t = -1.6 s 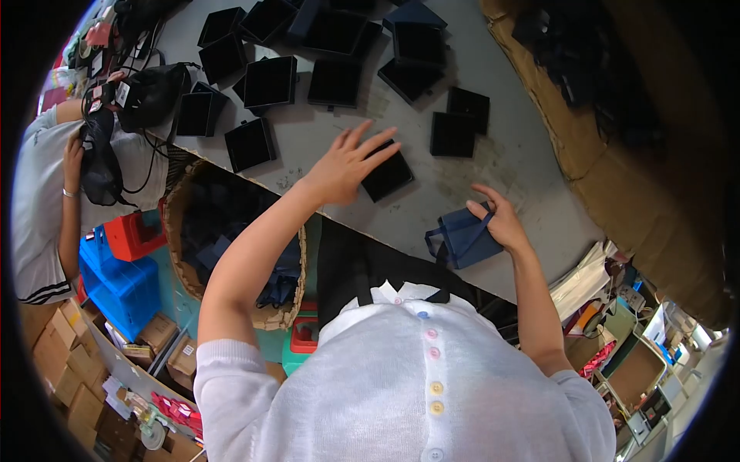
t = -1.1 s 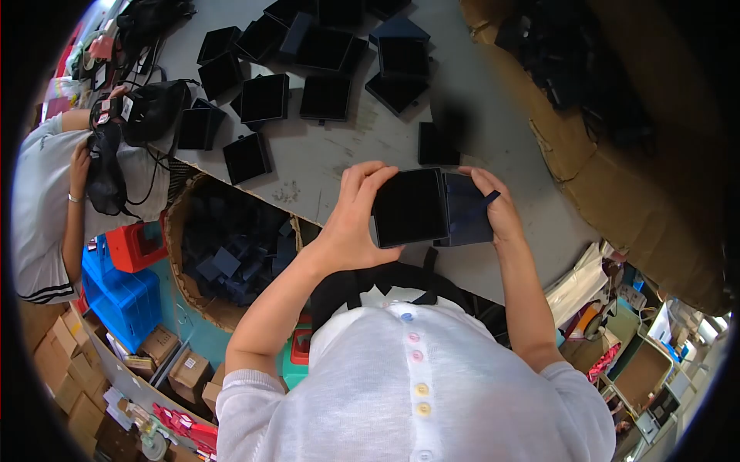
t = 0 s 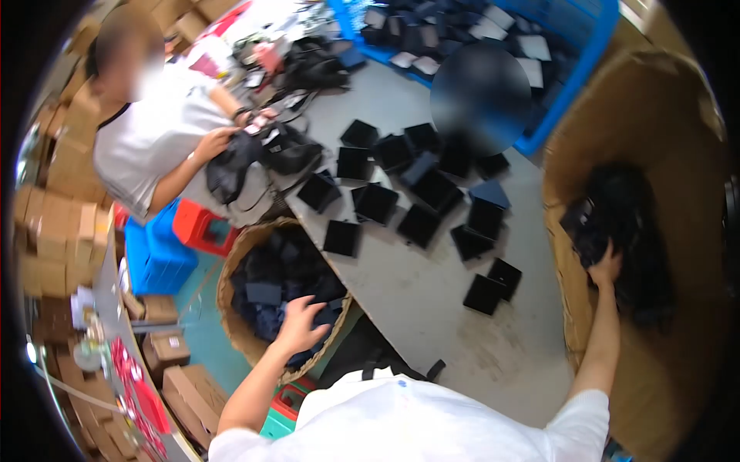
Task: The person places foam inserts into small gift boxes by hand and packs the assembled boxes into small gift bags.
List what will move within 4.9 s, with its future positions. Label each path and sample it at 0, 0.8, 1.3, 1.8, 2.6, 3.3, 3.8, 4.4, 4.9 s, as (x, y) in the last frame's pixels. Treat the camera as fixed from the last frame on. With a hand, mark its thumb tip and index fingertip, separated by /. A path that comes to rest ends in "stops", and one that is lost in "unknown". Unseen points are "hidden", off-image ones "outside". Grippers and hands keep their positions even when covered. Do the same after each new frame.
black foam-lined box tray: (341, 238) (341, 238) (341, 238) (359, 262) (405, 300) (420, 316) (438, 311) hidden hidden
navy gift bag sleeve with ribbon handles: hidden (454, 325) (451, 315) (476, 304) (488, 315) (488, 324) (471, 323) hidden hidden
left hand: (329, 327)/(326, 304) (458, 344)/(457, 293) (443, 337)/(430, 277) (374, 269)/(353, 242) (393, 325)/(417, 282) (414, 347)/(436, 296) (439, 330)/(453, 285) (318, 311)/(318, 290) (469, 332)/(496, 277)
right hand: (591, 261)/(615, 235) (475, 308)/(469, 291) (470, 284)/(454, 281) (498, 284)/(495, 281) (505, 300)/(518, 295) (509, 307)/(504, 305) (486, 304)/(484, 304) (572, 222)/(571, 200) (514, 288)/(515, 281)

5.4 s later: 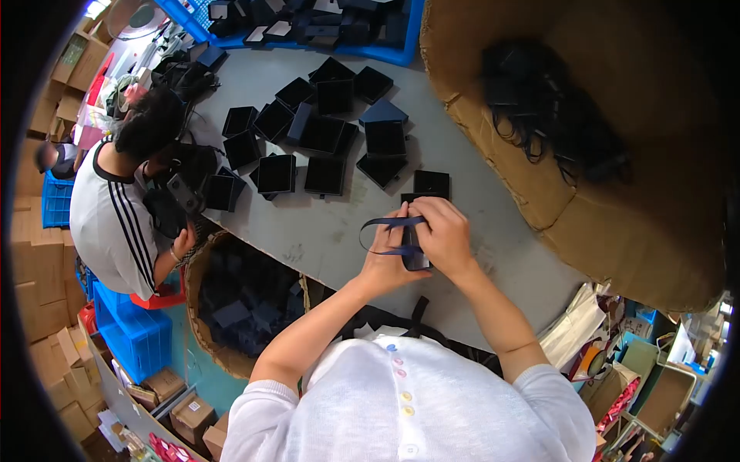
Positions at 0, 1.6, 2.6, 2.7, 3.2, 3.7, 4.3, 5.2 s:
black foam-lined box tray: (325, 176) (409, 239) hidden hidden hidden hidden hidden hidden
navy gift bag sleeve with ribbon handles: (415, 244) (446, 234) hidden hidden hidden hidden hidden hidden
black foam-lined box tray: (276, 174) (276, 174) (276, 174) (276, 174) (276, 174) (276, 174) (327, 228) (378, 259)
navy gift bag sleeve with ribbon handles: hidden hidden (566, 140) (545, 141) (429, 249) (382, 255) (431, 234) (416, 250)
left hand: (430, 274)/(404, 203) (400, 266)/(411, 212) (284, 287)/(276, 274) (304, 267)/(297, 250) (444, 280)/(425, 216) (412, 293)/(360, 222) (316, 243)/(323, 202) (371, 287)/(373, 233)
right hand: (427, 221)/(422, 199) (457, 204)/(450, 209) (557, 149)/(567, 141) (548, 150)/(556, 141) (455, 241)/(442, 220) (393, 216)/(381, 211) (449, 201)/(434, 206) (418, 217)/(421, 224)

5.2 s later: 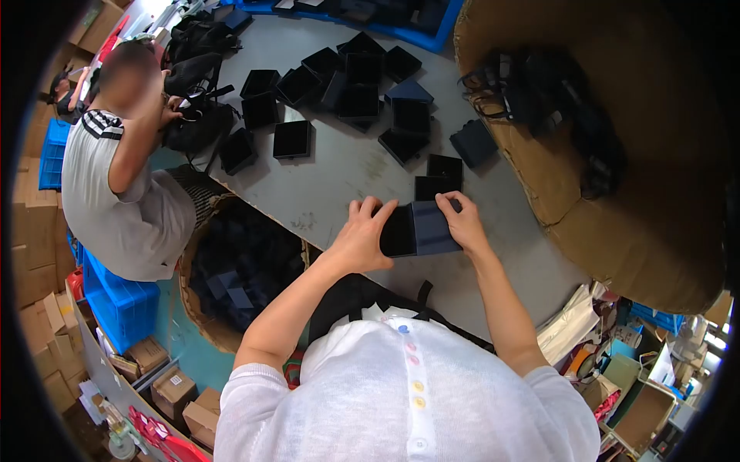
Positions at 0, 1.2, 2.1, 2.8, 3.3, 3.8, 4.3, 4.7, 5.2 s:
navy gift bag sleeve with ribbon handles: (436, 226) (392, 235) hidden hidden hidden hidden hidden hidden hidden
navy gift bag sleeve with ribbon handles: (473, 143) (473, 143) (435, 169) (417, 181) (436, 240) (478, 230) (483, 234) (474, 225) (458, 230)
black foam-lined box tray: (402, 144) (402, 144) (402, 144) (402, 144) (402, 144) (405, 144) (365, 202) (364, 195) (399, 198)
left hand: (387, 259)/(396, 203) (390, 220)/(390, 199) (428, 229)/(436, 205) (452, 268)/(466, 206) (454, 254)/(443, 188) (408, 139)/(413, 126) (346, 207)/(354, 202) (375, 213)/(350, 176) (394, 230)/(402, 164)
right hand: (442, 193)/(442, 201) (400, 207)/(400, 206) (487, 236)/(527, 203) (484, 220)/(492, 211) (479, 190)/(460, 191) (524, 196)/(514, 199) (520, 200)/(516, 205) (510, 198)/(506, 203) (489, 196)/(485, 203)

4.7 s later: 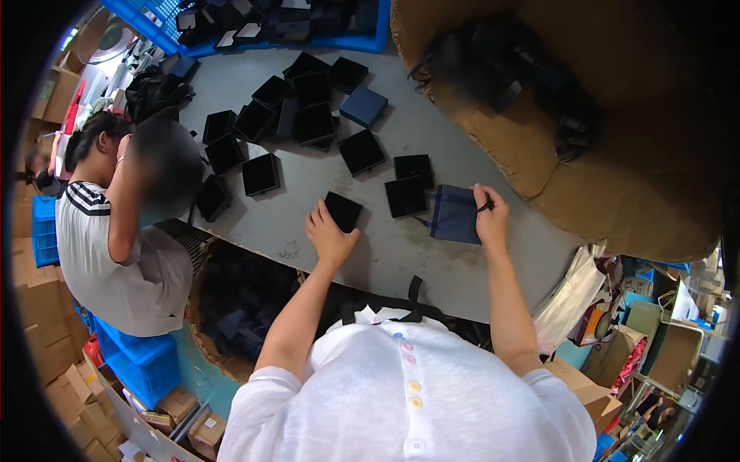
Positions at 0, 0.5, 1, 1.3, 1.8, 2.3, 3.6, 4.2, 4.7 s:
navy gift bag sleeve with ribbon handles: (458, 214) (446, 225) (440, 228) (408, 233) (402, 222) (383, 231) hidden hidden hidden
black foam-lined box tray: (340, 213) (367, 213) (404, 237) hidden hidden hidden hidden hidden hidden
black foam-lined box tray: (362, 151) (362, 151) (362, 151) (362, 151) (362, 151) (362, 151) (362, 151) (362, 151) (351, 201)
navy gift bag sleeve with ribbon handles: hidden hidden hidden hidden hidden hidden (421, 215) (452, 205) (454, 211)
left hand: (353, 228)/(320, 199) (365, 246)/(357, 181) (394, 265)/(405, 204) (385, 208)/(385, 176) (382, 207)/(376, 190) (361, 209)/(362, 200) (434, 248)/(416, 186) (414, 207)/(398, 160) (368, 219)/(354, 197)
right hand: (479, 185)/(477, 190) (456, 188)/(455, 196) (450, 189)/(444, 200) (418, 195)/(414, 202) (416, 183)/(411, 191) (385, 206)/(385, 197) (441, 209)/(440, 175) (465, 178)/(445, 188) (472, 183)/(456, 191)

